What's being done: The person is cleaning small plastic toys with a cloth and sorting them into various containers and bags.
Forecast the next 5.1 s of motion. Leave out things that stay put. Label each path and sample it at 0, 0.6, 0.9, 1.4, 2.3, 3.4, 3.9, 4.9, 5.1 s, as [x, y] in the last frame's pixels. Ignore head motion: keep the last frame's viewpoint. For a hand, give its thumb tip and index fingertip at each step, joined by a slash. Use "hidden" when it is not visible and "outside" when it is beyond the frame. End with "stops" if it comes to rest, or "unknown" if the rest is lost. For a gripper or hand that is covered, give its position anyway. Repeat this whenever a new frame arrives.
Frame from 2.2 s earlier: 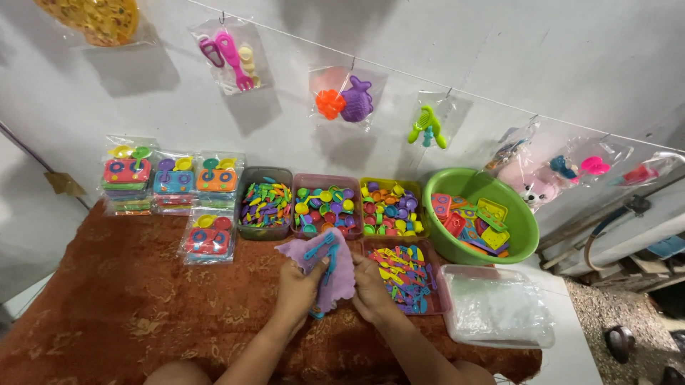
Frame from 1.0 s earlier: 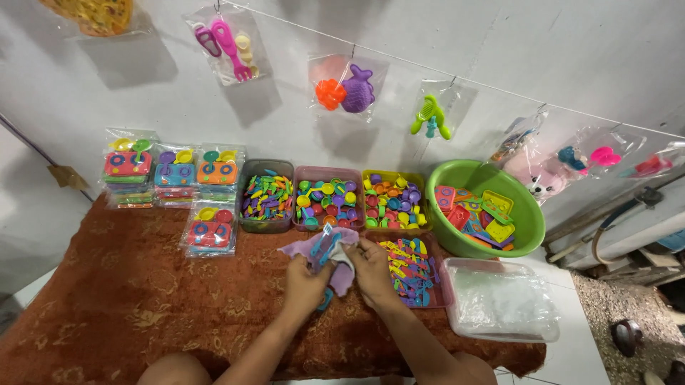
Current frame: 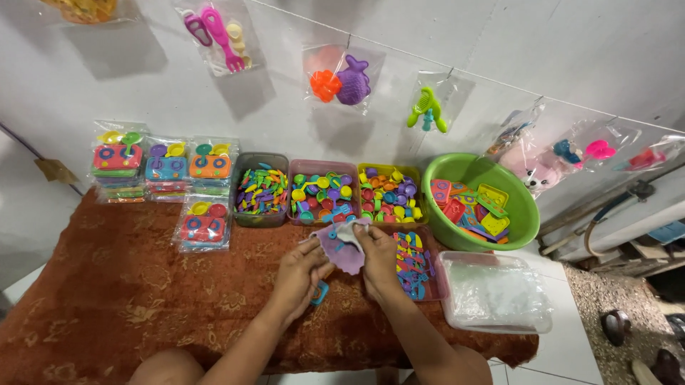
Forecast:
purple cleaning cloth: [342, 248] [325, 245] [326, 242] [333, 239] [315, 289] [315, 296] [316, 295] [324, 312] [326, 316]
blue toy cutlery set: [339, 230] [330, 237] [325, 239] [342, 227] [321, 276] [316, 291] [323, 291] [323, 319] [322, 326]
left hand: [322, 261]/[326, 240] [327, 254]/[325, 249] [331, 252]/[326, 251] [330, 250]/[328, 238] [304, 297]/[306, 286] [309, 312]/[304, 284] [303, 302]/[301, 279] [308, 305]/[312, 285] [311, 307]/[314, 288]
right hand: [354, 227]/[351, 230] [336, 241]/[337, 240] [350, 235]/[344, 246] [348, 243]/[343, 232] [343, 305]/[336, 293] [338, 301]/[335, 288] [353, 292]/[349, 289] [355, 294]/[346, 298] [340, 301]/[344, 287]

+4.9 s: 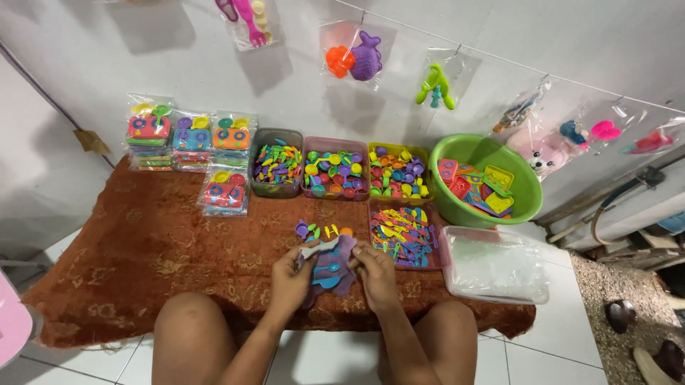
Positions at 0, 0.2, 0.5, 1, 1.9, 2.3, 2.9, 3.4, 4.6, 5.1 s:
purple cleaning cloth: [330, 267] [331, 271] [326, 284] [328, 277] [327, 277] [329, 274] [327, 271] [331, 288] [323, 268] [327, 273]
blue toy cutlery set: [329, 274] [327, 280] [328, 286] [324, 291] [325, 292] [326, 290] [324, 286] [330, 289] [315, 277] [328, 271]
left hand: [315, 261]/[319, 244] [317, 262]/[321, 246] [325, 259]/[325, 255] [329, 270]/[321, 259] [327, 271]/[325, 258] [323, 264]/[322, 249] [322, 260]/[322, 255] [332, 266]/[327, 269] [316, 255]/[313, 260] [320, 258]/[318, 253]
right hand: [358, 254]/[350, 257] [344, 259]/[348, 248] [340, 264]/[338, 254] [331, 274]/[335, 259] [335, 275]/[333, 255] [334, 268]/[335, 250] [331, 268]/[333, 254] [336, 260]/[337, 259] [340, 253]/[334, 252] [335, 255]/[338, 255]

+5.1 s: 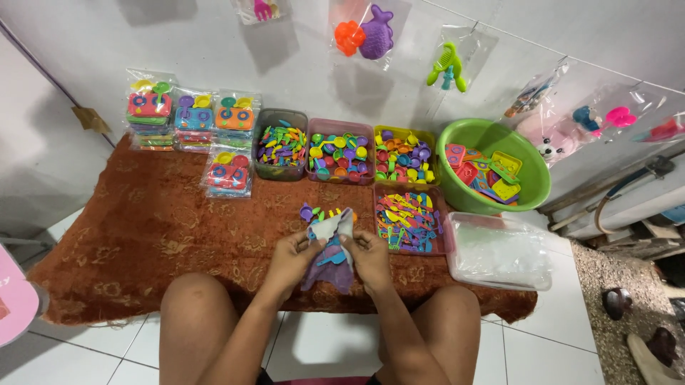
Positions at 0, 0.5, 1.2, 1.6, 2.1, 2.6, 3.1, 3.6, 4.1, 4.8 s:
blue toy cutlery set: [332, 252] [327, 261] [333, 245] [335, 248] [334, 250] [332, 256] [328, 256] [326, 258] [326, 259] [337, 236]
right hand: [340, 237]/[343, 237] [333, 248]/[337, 238] [347, 240]/[349, 233] [345, 244]/[347, 237] [342, 240]/[343, 236] [338, 242]/[339, 236] [335, 245]/[338, 237] [332, 248]/[337, 240] [331, 249]/[336, 239] [357, 237]/[355, 230]

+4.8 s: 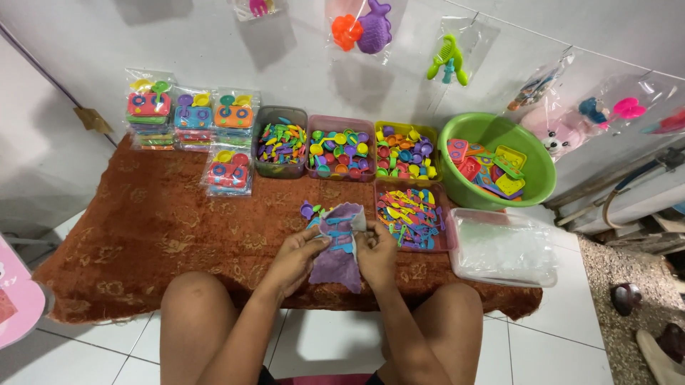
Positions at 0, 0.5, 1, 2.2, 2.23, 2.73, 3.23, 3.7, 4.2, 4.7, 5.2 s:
purple cleaning cloth: [337, 251] [343, 246] [330, 251] [332, 246] [334, 245] [337, 268] [354, 290] [329, 269] [233, 218] [225, 221] [216, 233]
blue toy cutlery set: [338, 234] [344, 233] [332, 224] [333, 222] [333, 222] [342, 248] [372, 224] [342, 220] [351, 212] stops
left hand: [329, 240]/[331, 229] [325, 256]/[327, 232] [329, 242]/[329, 239] [328, 240]/[329, 234] [327, 239]/[329, 233] [331, 258]/[337, 238] [338, 287]/[351, 266] [309, 257]/[317, 247] [220, 222]/[204, 208] [221, 232]/[195, 216] [263, 237]/[251, 211]
right hand: [358, 235]/[356, 228] [363, 232]/[364, 226] [338, 240]/[342, 233] [349, 236]/[342, 230] [351, 235]/[345, 227] [340, 247]/[342, 236] [387, 221]/[387, 216] [357, 214]/[352, 205] [407, 335]/[402, 335] unknown

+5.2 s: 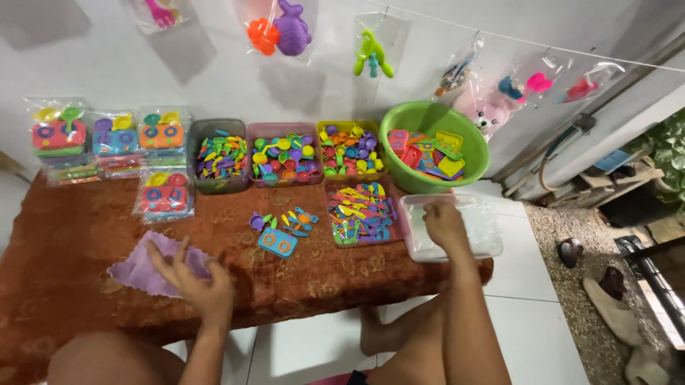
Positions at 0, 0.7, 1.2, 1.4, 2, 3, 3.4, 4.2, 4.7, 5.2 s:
blue toy stove with orange burners: [277, 243] [277, 243] [277, 243] [277, 243] [277, 243] [297, 181] [295, 178] [300, 180] [298, 185] [290, 183]
small clear plastic bag: hidden [429, 211] [371, 201] [332, 208] [247, 199] [269, 196] [277, 209] [287, 218] stops
left hand: [207, 264]/[187, 238] [261, 246]/[260, 227] [307, 228]/[300, 183] [323, 234]/[314, 176] [246, 197]/[249, 189] [267, 191]/[276, 185] [279, 198]/[280, 198] [293, 208]/[291, 205] [293, 209]/[294, 206] [291, 203]/[292, 200]
right hand: [434, 213]/[428, 213] [424, 212]/[426, 208] [382, 191]/[376, 192] [349, 198]/[345, 201] [282, 242]/[282, 235] [314, 165]/[306, 162] [310, 172]/[306, 158] [310, 176]/[313, 154] [313, 174]/[317, 165] [307, 174]/[317, 168]

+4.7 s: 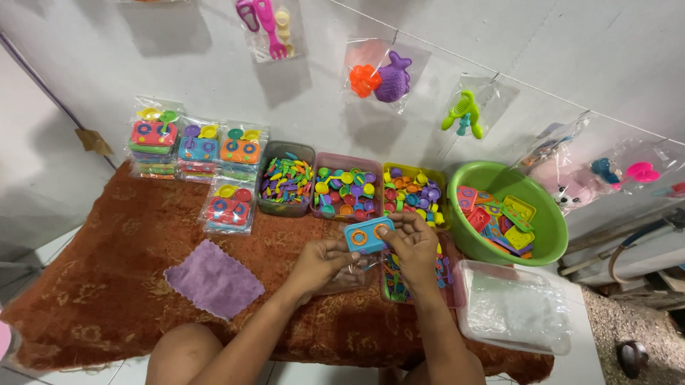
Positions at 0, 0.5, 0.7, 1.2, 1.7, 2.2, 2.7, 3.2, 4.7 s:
blue toy stove with orange burners: [369, 235] [363, 232] [404, 214] [351, 264] [373, 266] [384, 221] [374, 218] [376, 225] [365, 253]
small clear plastic bag: [350, 265] [349, 266] [346, 256] [357, 238] [356, 244] [358, 253] [360, 251] [356, 256] [358, 259]
left hand: [357, 257]/[355, 252] [357, 251]/[356, 246] [341, 242]/[340, 234] [352, 264]/[357, 230] [353, 254]/[350, 228] [350, 252]/[348, 237] [351, 253]/[349, 239] [348, 249]/[347, 236] [355, 250]/[354, 227]
right hand: [385, 226]/[390, 217] [380, 226]/[390, 221] [413, 217]/[422, 213] [352, 246]/[356, 257] [384, 240]/[379, 252] [407, 220]/[400, 214] [392, 223]/[397, 216] [395, 226]/[395, 223] [375, 233]/[372, 228]

